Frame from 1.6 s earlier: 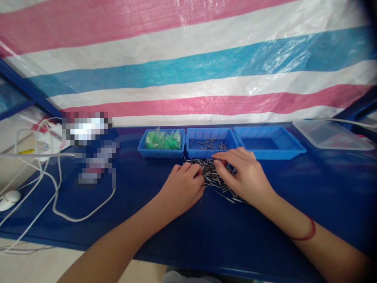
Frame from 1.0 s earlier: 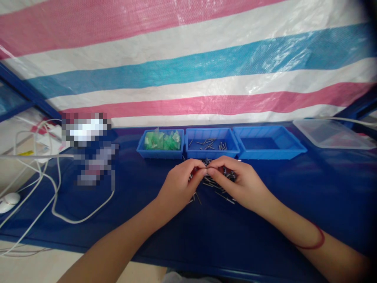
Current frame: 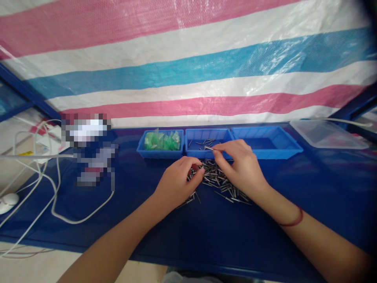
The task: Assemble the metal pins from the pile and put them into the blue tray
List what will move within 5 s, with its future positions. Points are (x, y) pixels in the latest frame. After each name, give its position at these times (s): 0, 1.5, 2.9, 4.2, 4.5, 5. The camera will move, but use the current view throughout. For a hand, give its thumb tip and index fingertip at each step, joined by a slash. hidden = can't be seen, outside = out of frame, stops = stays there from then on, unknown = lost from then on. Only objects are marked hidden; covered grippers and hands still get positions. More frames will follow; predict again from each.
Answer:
left hand: (202, 172)/(201, 169) (206, 173)/(204, 174) (210, 183)/(208, 184) (203, 169)/(200, 165) (189, 159)/(192, 155) (191, 208)/(185, 176)
right hand: (214, 154)/(210, 154) (211, 170)/(207, 170) (222, 157)/(217, 158) (212, 158)/(207, 160) (201, 148)/(198, 146) (208, 184)/(212, 187)

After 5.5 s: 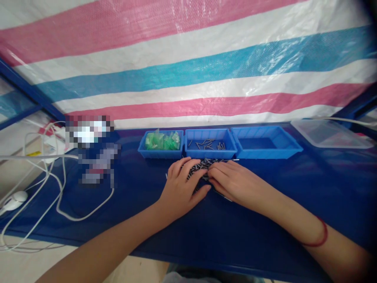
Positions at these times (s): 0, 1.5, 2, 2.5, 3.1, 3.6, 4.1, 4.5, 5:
left hand: (206, 188)/(204, 173) (196, 173)/(196, 165) (176, 163)/(182, 157) (191, 174)/(197, 172) (192, 176)/(199, 175) (202, 189)/(204, 180) (206, 196)/(205, 185) (200, 183)/(204, 175) (200, 177)/(199, 177)
right hand: (210, 179)/(210, 181) (206, 162)/(204, 166) (198, 176)/(197, 179) (202, 186)/(202, 187) (206, 186)/(211, 186) (211, 184)/(212, 187) (212, 187)/(212, 188) (212, 177)/(210, 180) (201, 174)/(201, 175)

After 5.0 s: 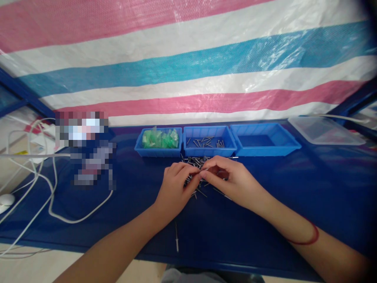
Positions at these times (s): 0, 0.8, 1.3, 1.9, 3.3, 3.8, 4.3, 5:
thin metal pin: (177, 239) (177, 239) (177, 239) (166, 208) (162, 188) (165, 178) (160, 193) (223, 146)
thin metal pin: (200, 171) (200, 159) hidden hidden hidden hidden hidden hidden
left hand: (201, 177)/(200, 176) (194, 171)/(194, 166) (179, 173)/(182, 166) (161, 209)/(164, 201) (143, 198)/(158, 183) (162, 184)/(163, 179) (154, 195)/(154, 191) (215, 159)/(217, 151)
right hand: (202, 173)/(202, 174) (208, 163)/(203, 163) (213, 157)/(210, 155) (202, 186)/(201, 190) (231, 149)/(230, 153) (234, 148)/(232, 152) (229, 152)/(227, 155) (226, 151)/(229, 150)

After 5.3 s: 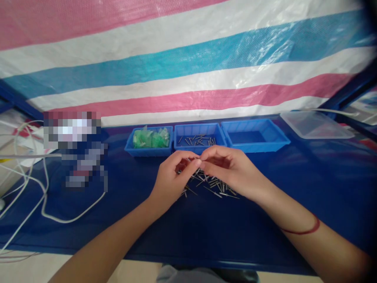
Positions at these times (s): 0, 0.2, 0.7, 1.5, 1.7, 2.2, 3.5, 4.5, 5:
left hand: (197, 162)/(199, 159) (195, 162)/(199, 161) (194, 161)/(198, 160) (178, 176)/(181, 178) (180, 176)/(182, 177) (182, 175)/(182, 178) (193, 169)/(193, 169) (188, 203)/(185, 167) (209, 191)/(203, 163)
right hand: (200, 165)/(201, 164) (196, 167)/(196, 163) (201, 162)/(201, 164) (196, 171)/(192, 173) (197, 174)/(193, 176) (198, 176)/(194, 179) (201, 169)/(198, 169) (221, 160)/(216, 164) (223, 184)/(220, 193)

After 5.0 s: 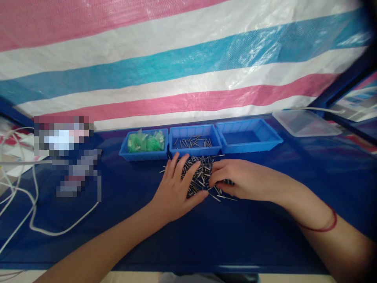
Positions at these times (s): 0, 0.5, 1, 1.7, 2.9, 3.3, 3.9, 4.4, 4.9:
thin metal pin: hidden (202, 170) (194, 172) (192, 170) hidden hidden hidden hidden hidden
left hand: (205, 194)/(199, 165) (202, 189)/(197, 171) (191, 177)/(192, 175) (190, 174)/(193, 176) (186, 175)/(190, 174) (188, 180)/(192, 176) (189, 177)/(191, 172) (181, 169)/(184, 167) (188, 174)/(189, 172)
right hand: (219, 186)/(217, 196) (209, 174)/(206, 178) (197, 175)/(193, 178) (197, 169)/(196, 173) (199, 171)/(200, 175) (196, 172)/(196, 175) (197, 171)/(195, 172) (195, 169)/(193, 166) (195, 168)/(193, 167)

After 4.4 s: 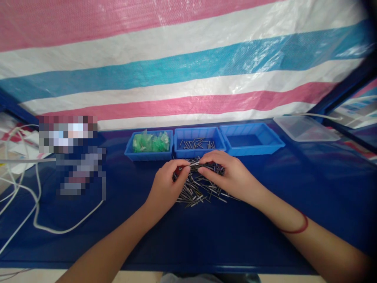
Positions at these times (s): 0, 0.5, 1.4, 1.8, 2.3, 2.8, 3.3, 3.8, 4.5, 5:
left hand: (187, 169)/(190, 167) (195, 174)/(196, 173) (195, 178)/(197, 174) (220, 194)/(219, 194) (213, 185)/(210, 185) (212, 176)/(211, 177) (207, 167)/(208, 165) (206, 164)/(204, 164) (184, 150)/(180, 141) (216, 187)/(210, 186)
right hand: (201, 169)/(199, 167) (202, 169)/(200, 168) (197, 144)/(195, 141) (218, 150)/(213, 146) (219, 152)/(212, 148) (222, 153)/(215, 151) (211, 160)/(207, 162) (211, 160)/(209, 159) (193, 140)/(193, 143) (216, 152)/(213, 157)

